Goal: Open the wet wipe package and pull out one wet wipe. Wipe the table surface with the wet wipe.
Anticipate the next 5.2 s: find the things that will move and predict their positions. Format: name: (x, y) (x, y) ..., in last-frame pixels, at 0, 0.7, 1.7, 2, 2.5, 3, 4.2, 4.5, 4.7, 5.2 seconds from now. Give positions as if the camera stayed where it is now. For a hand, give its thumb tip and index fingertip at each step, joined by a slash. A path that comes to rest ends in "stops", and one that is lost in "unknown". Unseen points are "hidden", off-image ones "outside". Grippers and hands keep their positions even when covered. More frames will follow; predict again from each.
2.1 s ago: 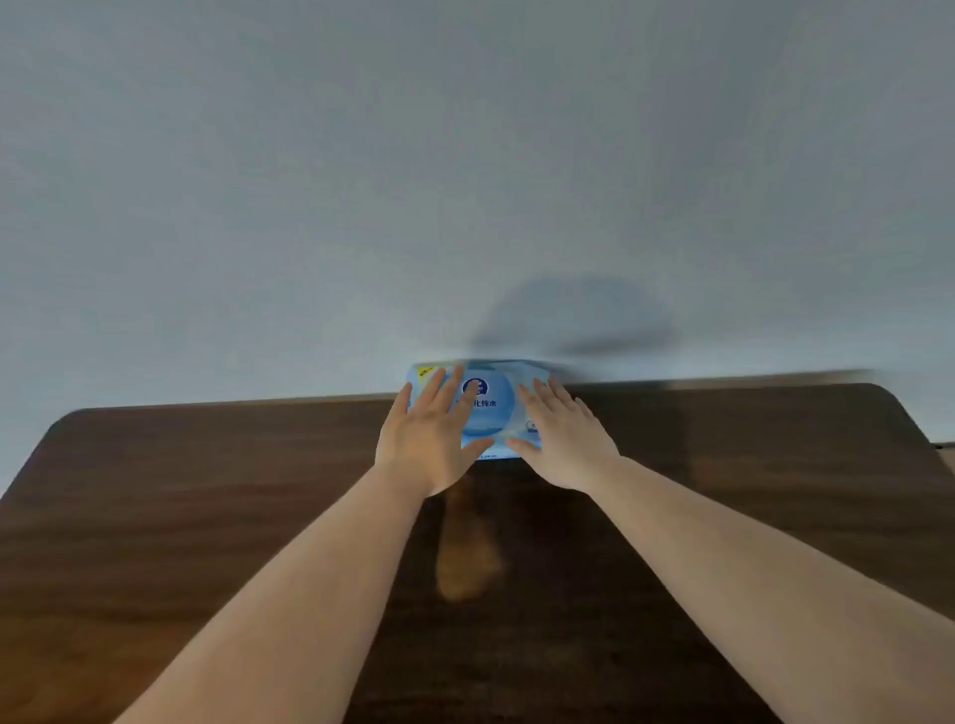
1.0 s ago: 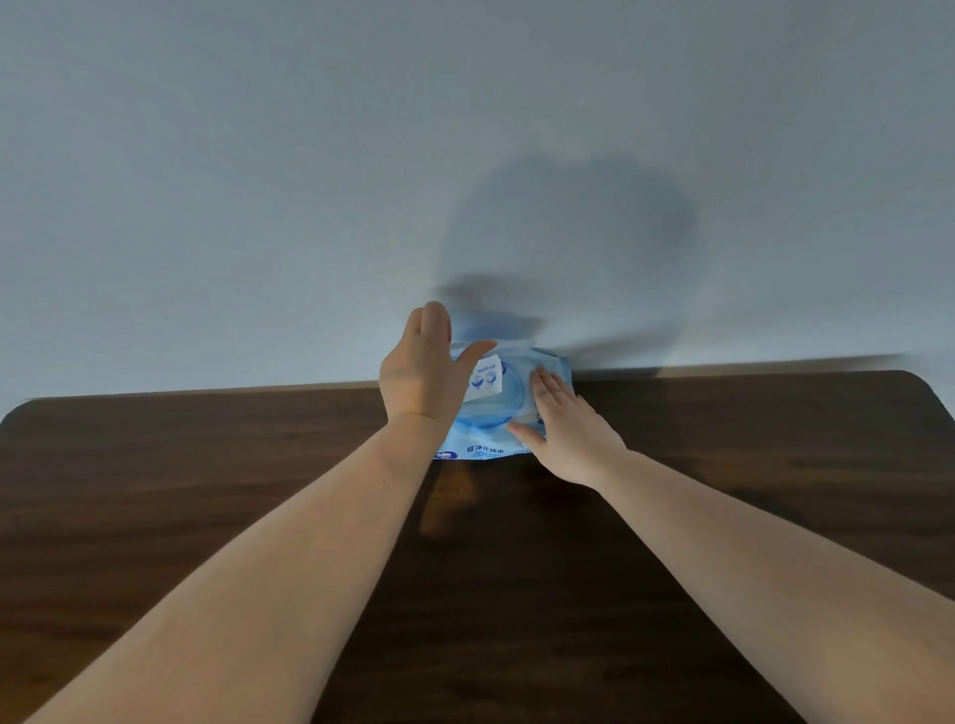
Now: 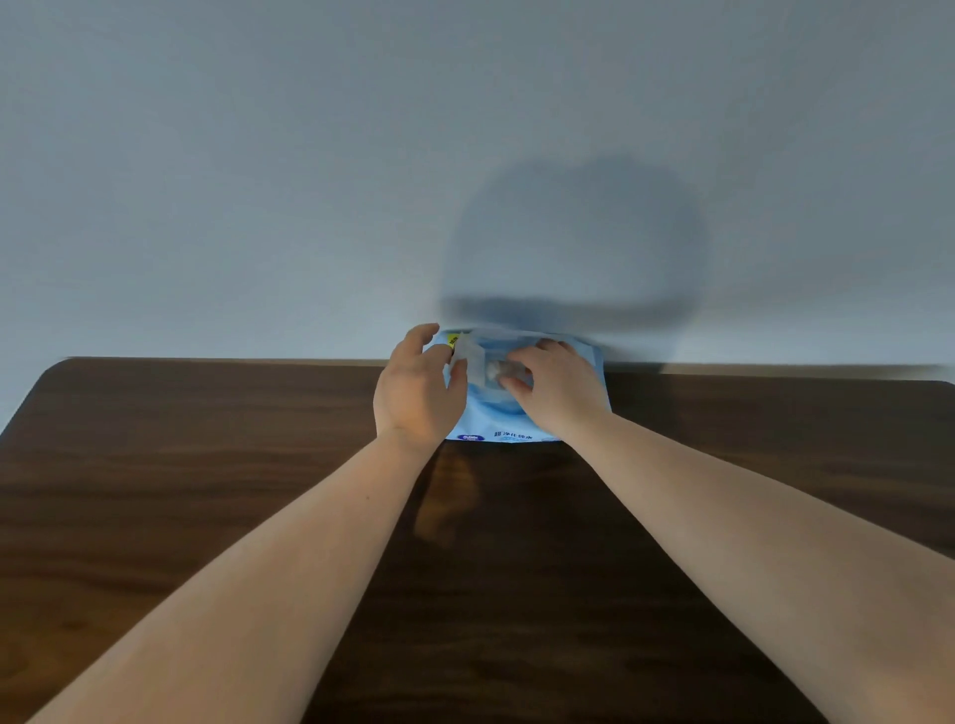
white wet wipe: (504, 372) (518, 364) (444, 410) (396, 374) (285, 470) (245, 554) (82, 499) (92, 500) (179, 496) (539, 492)
left hand: (454, 362)/(443, 379) (443, 353)/(438, 363) (411, 388)/(417, 377) (342, 359)/(357, 351) (225, 441)/(252, 425) (231, 588)/(245, 580) (113, 639)/(29, 580) (121, 637)/(41, 576) (126, 631)/(63, 569) (477, 563)/(440, 485)
right hand: (503, 371)/(509, 358) (543, 350)/(542, 353) (463, 397)/(475, 407) (446, 352)/(444, 357) (327, 415)/(319, 432) (316, 551)/(312, 559) (34, 540)/(49, 487) (44, 540)/(53, 485) (133, 531)/(146, 477) (500, 505)/(512, 453)

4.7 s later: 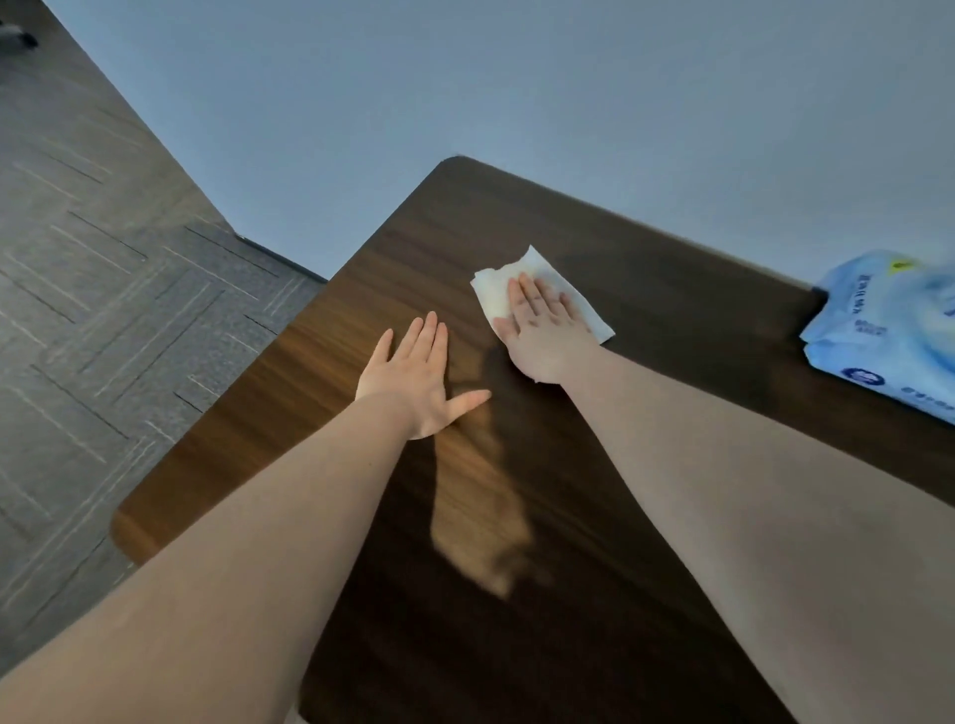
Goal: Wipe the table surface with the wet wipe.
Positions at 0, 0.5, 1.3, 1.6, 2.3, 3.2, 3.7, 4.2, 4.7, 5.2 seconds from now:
white wet wipe: (539, 303) (928, 469) outside outside outside (503, 275) (548, 296) (864, 426) outside outside
left hand: (495, 386)/(446, 318) (855, 498)/(817, 406) outside outside (798, 484)/(757, 398) (579, 438)/(545, 363) (582, 442)/(547, 366) (719, 483)/(697, 410) outside outside
right hand: (503, 314)/(514, 276) (875, 460)/(901, 415) outside outside (925, 495)/(928, 443) (476, 292)/(476, 257) (518, 316)/(520, 277) (817, 422)/(829, 376) outside outside

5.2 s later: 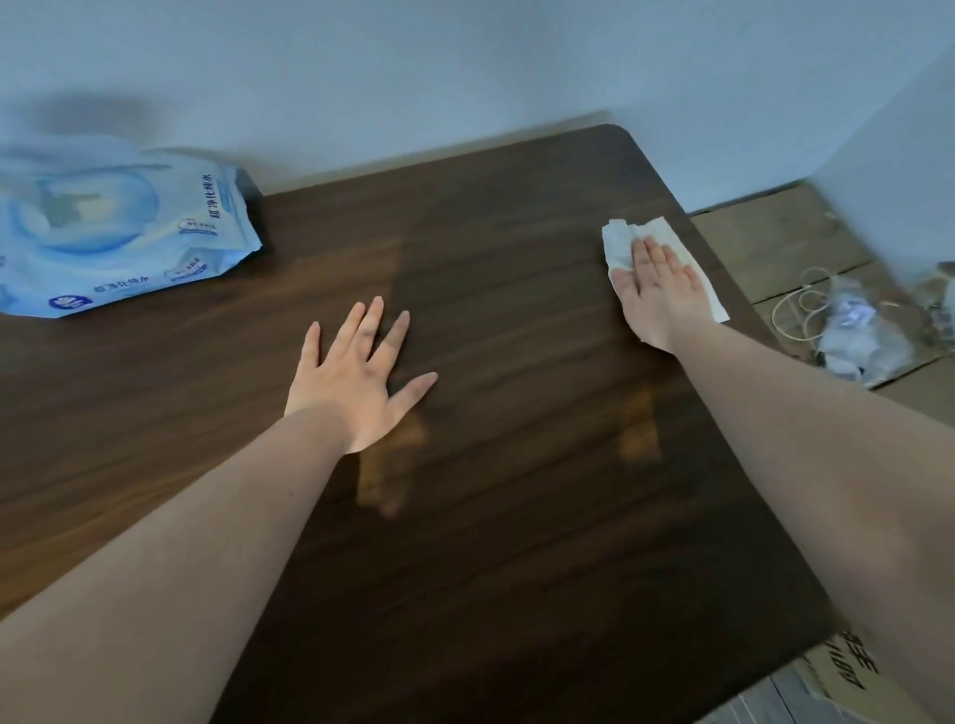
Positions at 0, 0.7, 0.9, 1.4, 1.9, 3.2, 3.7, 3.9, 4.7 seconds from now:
white wet wipe: (658, 272) (530, 355) (406, 387) (22, 507) outside outside (455, 356) (578, 343) (627, 376)
left hand: (433, 369)/(407, 306) (322, 437)/(292, 368) (194, 514)/(153, 440) outside outside outside (236, 530)/(205, 441) (350, 481)/(323, 392) (401, 471)/(371, 388)
right hand: (620, 267)/(640, 239) (491, 368)/(505, 321) (366, 411)/(376, 356) outside outside outside (415, 376)/(429, 327) (536, 348)/(554, 308) (585, 378)/(604, 337)

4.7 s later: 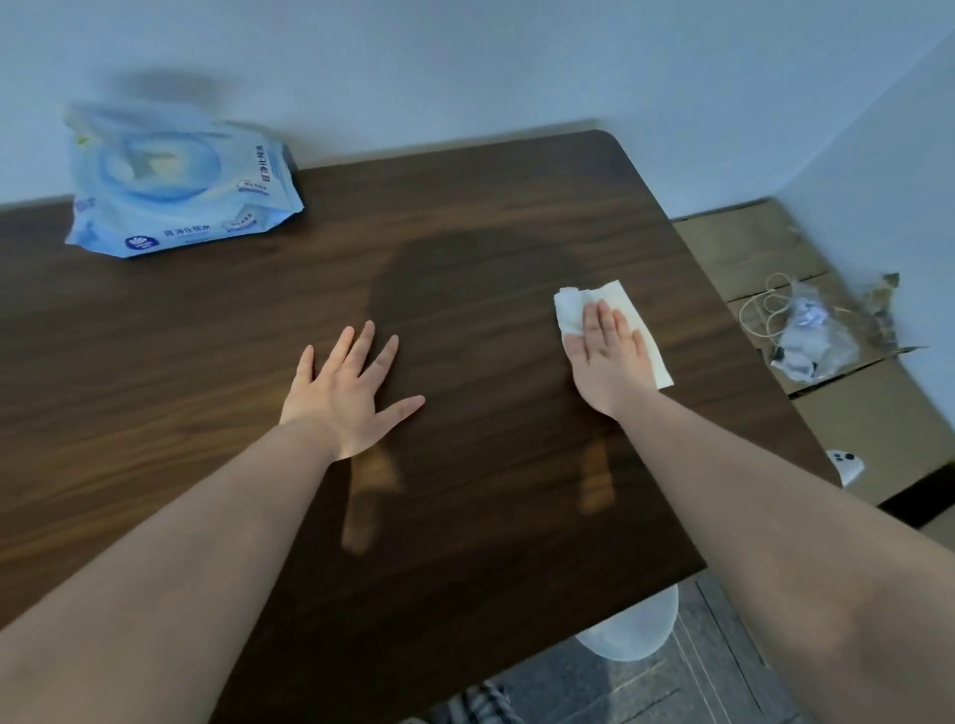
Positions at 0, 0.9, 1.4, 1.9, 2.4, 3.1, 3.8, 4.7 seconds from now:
white wet wipe: (609, 334) outside outside outside (20, 537) (564, 401) (685, 396) (101, 557)
left hand: (422, 393)/(397, 329) outside outside outside outside (426, 528)/(384, 440) (489, 506)/(442, 422) outside
right hand: (575, 334)/(591, 303) outside outside outside outside (529, 410)/(543, 367) (651, 393)/(669, 361) (48, 614)/(55, 534)

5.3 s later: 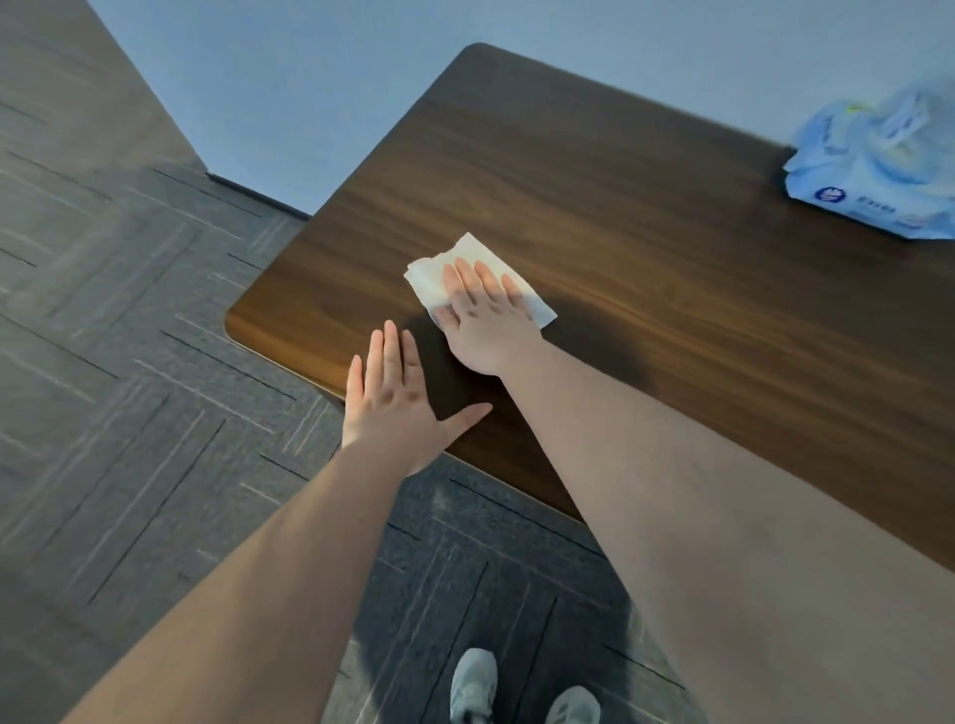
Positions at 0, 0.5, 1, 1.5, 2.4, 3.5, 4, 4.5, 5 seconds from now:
white wet wipe: (476, 285) (462, 293) (792, 391) outside outside (649, 391) (468, 318) (471, 367) (782, 467)
left hand: (487, 396)/(403, 324) (491, 401)/(408, 325) (675, 435)/(639, 352) outside outside (488, 440)/(401, 342) (479, 433)/(390, 341) (479, 471)/(395, 347) (722, 489)/(686, 370)
right hand: (442, 304)/(449, 263) (430, 317)/(431, 272) (744, 399)/(757, 356) outside outside (604, 398)/(625, 352) (426, 334)/(441, 292) (435, 388)/(439, 340) (736, 473)/(744, 419)

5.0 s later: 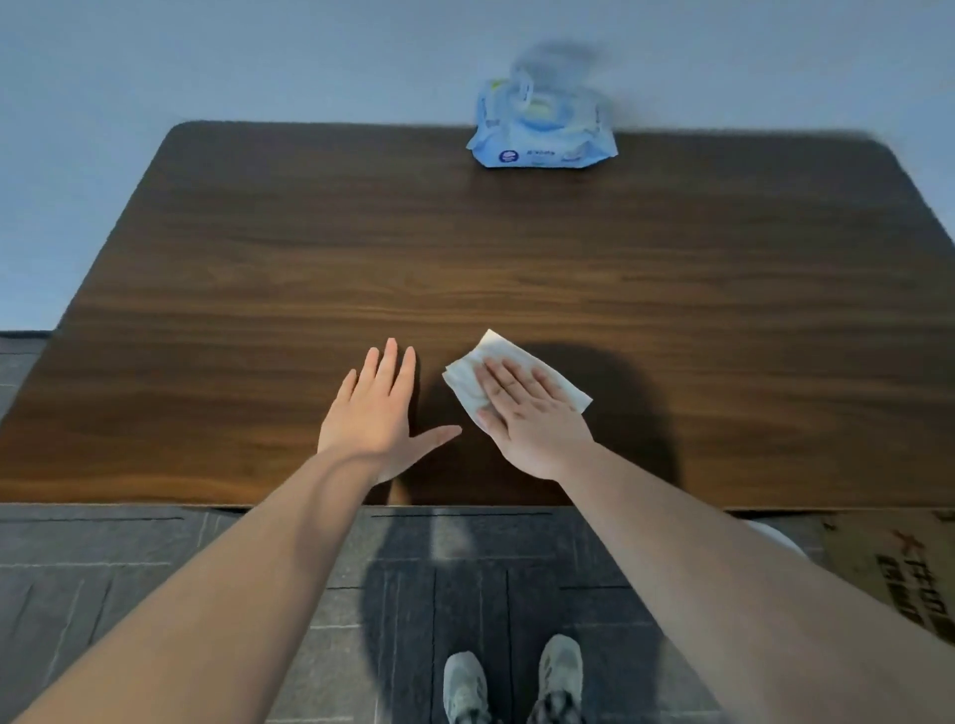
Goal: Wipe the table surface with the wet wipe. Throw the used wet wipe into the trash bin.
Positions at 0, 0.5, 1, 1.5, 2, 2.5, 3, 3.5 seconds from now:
white wet wipe: (512, 382) (807, 384) outside outside outside (877, 638) (827, 570) (816, 579)
left hand: (462, 422)/(410, 341) (733, 422)/(707, 346) (906, 440)/(883, 370) outside outside outside outside outside
right hand: (481, 403)/(479, 358) (761, 388)/(774, 351) outside outside outside (875, 600)/(861, 603) (821, 588)/(820, 582) (834, 583)/(831, 567)

